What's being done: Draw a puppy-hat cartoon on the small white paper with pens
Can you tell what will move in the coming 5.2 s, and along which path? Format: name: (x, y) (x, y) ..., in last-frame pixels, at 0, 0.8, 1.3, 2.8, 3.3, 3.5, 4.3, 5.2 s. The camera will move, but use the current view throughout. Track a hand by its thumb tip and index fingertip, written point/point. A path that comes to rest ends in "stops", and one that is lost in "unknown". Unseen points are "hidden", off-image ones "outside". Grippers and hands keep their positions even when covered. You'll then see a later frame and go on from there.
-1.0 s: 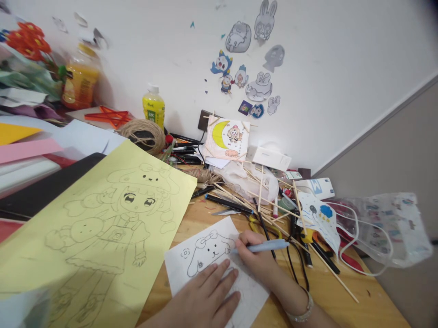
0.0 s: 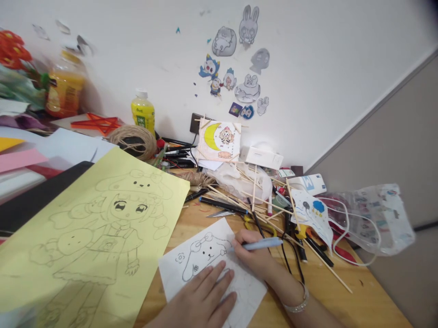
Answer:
light blue pen: (256, 245) (257, 244) (257, 245) (257, 244) (263, 240) (268, 238) (261, 243) (242, 249)
small white paper with puppy drawing: (212, 277) (212, 277) (212, 277) (212, 278) (212, 277) (212, 275) (221, 273) (223, 276)
left hand: (217, 304)/(233, 296) (217, 304)/(233, 296) (220, 307)/(234, 296) (217, 305)/(234, 296) (219, 306)/(234, 296) (222, 316)/(235, 298) (230, 323)/(236, 308) outside/(240, 310)
right hand: (233, 241)/(242, 252) (234, 238)/(246, 251) (231, 241)/(243, 254) (232, 239)/(241, 252) (238, 232)/(247, 246) (244, 226)/(246, 236) (240, 230)/(241, 229) (221, 248)/(231, 262)

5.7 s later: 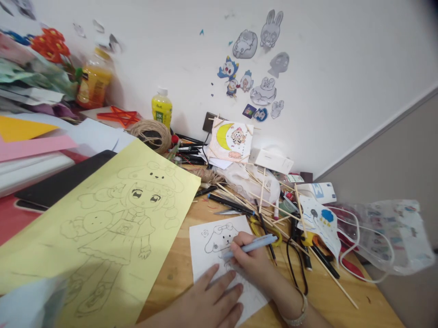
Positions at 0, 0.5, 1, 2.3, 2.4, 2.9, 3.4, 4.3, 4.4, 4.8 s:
light blue pen: (249, 247) (250, 247) (252, 246) (254, 244) (254, 244) (255, 243) (255, 243) (257, 242) stops
right hand: (229, 243)/(238, 258) (231, 242)/(240, 257) (233, 241)/(241, 255) (237, 239)/(243, 253) (237, 238)/(244, 253) (236, 238)/(245, 253) (237, 238)/(245, 253) (240, 237)/(248, 251) stops

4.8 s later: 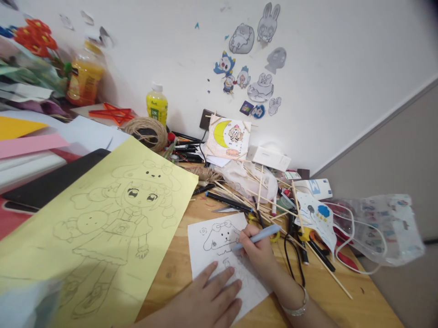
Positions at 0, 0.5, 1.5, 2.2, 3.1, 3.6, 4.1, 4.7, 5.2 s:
light blue pen: (256, 238) (256, 237) (258, 237) (261, 234) (259, 235) (261, 233) (268, 230) (258, 246) (257, 242)
left hand: (231, 323)/(241, 302) (230, 325)/(241, 303) (231, 322)/(241, 303) (231, 321)/(241, 303) (228, 316)/(241, 303) (227, 315)/(240, 303) (228, 319)/(240, 303) (228, 315)/(235, 297) (206, 290)/(221, 257)
right hand: (240, 234)/(247, 247) (241, 234)/(248, 246) (244, 233)/(249, 245) (244, 230)/(252, 242) (245, 231)/(253, 243) (246, 230)/(254, 241) (250, 224)/(256, 238) (238, 237)/(236, 239) (239, 233)/(240, 249)

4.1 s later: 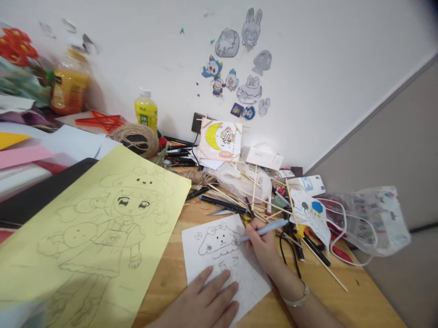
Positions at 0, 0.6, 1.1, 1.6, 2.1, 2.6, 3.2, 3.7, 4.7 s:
light blue pen: (263, 231) (253, 247) (251, 243) (244, 247) (244, 246) (243, 247) (242, 245) (242, 245) (250, 247)
left hand: (226, 323)/(238, 306) (225, 319)/(232, 300) (204, 295)/(218, 260) (203, 303)/(221, 261) (203, 303)/(222, 261) (202, 302)/(220, 262) (203, 303)/(220, 263) (203, 301)/(221, 262) (220, 302)/(214, 266)
right hand: (245, 226)/(251, 239) (233, 240)/(231, 241) (234, 235)/(235, 251) (226, 239)/(231, 256) (226, 239)/(231, 255) (224, 240)/(228, 256) (223, 239)/(230, 255) (224, 239)/(231, 254) (230, 237)/(229, 236)

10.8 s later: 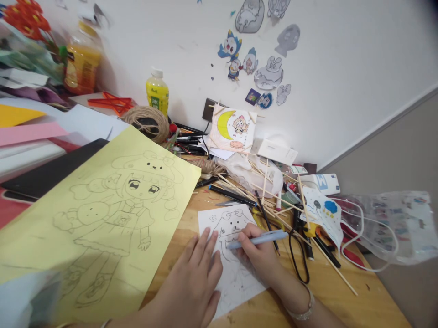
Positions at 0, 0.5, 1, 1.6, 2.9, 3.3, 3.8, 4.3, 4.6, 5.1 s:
light blue pen: (257, 240) (256, 241) (256, 241) (256, 241) (261, 227) (269, 237) (264, 239) stops
small white paper with puppy drawing: (231, 261) (231, 262) (231, 261) (231, 262) (219, 254) stops
left hand: (223, 289)/(219, 255) (222, 290)/(217, 255) (223, 288)/(218, 254) (223, 289)/(218, 255) (220, 298)/(228, 266) (227, 296)/(230, 269) (227, 299)/(233, 272) (226, 303)/(234, 273) (223, 301)/(232, 271) (223, 300)/(232, 272)
right hand: (235, 232)/(245, 249) (236, 234)/(245, 250) (236, 236)/(247, 250) (238, 238)/(246, 250) (243, 221)/(240, 219) (239, 228)/(248, 240) (238, 230)/(248, 244) stops

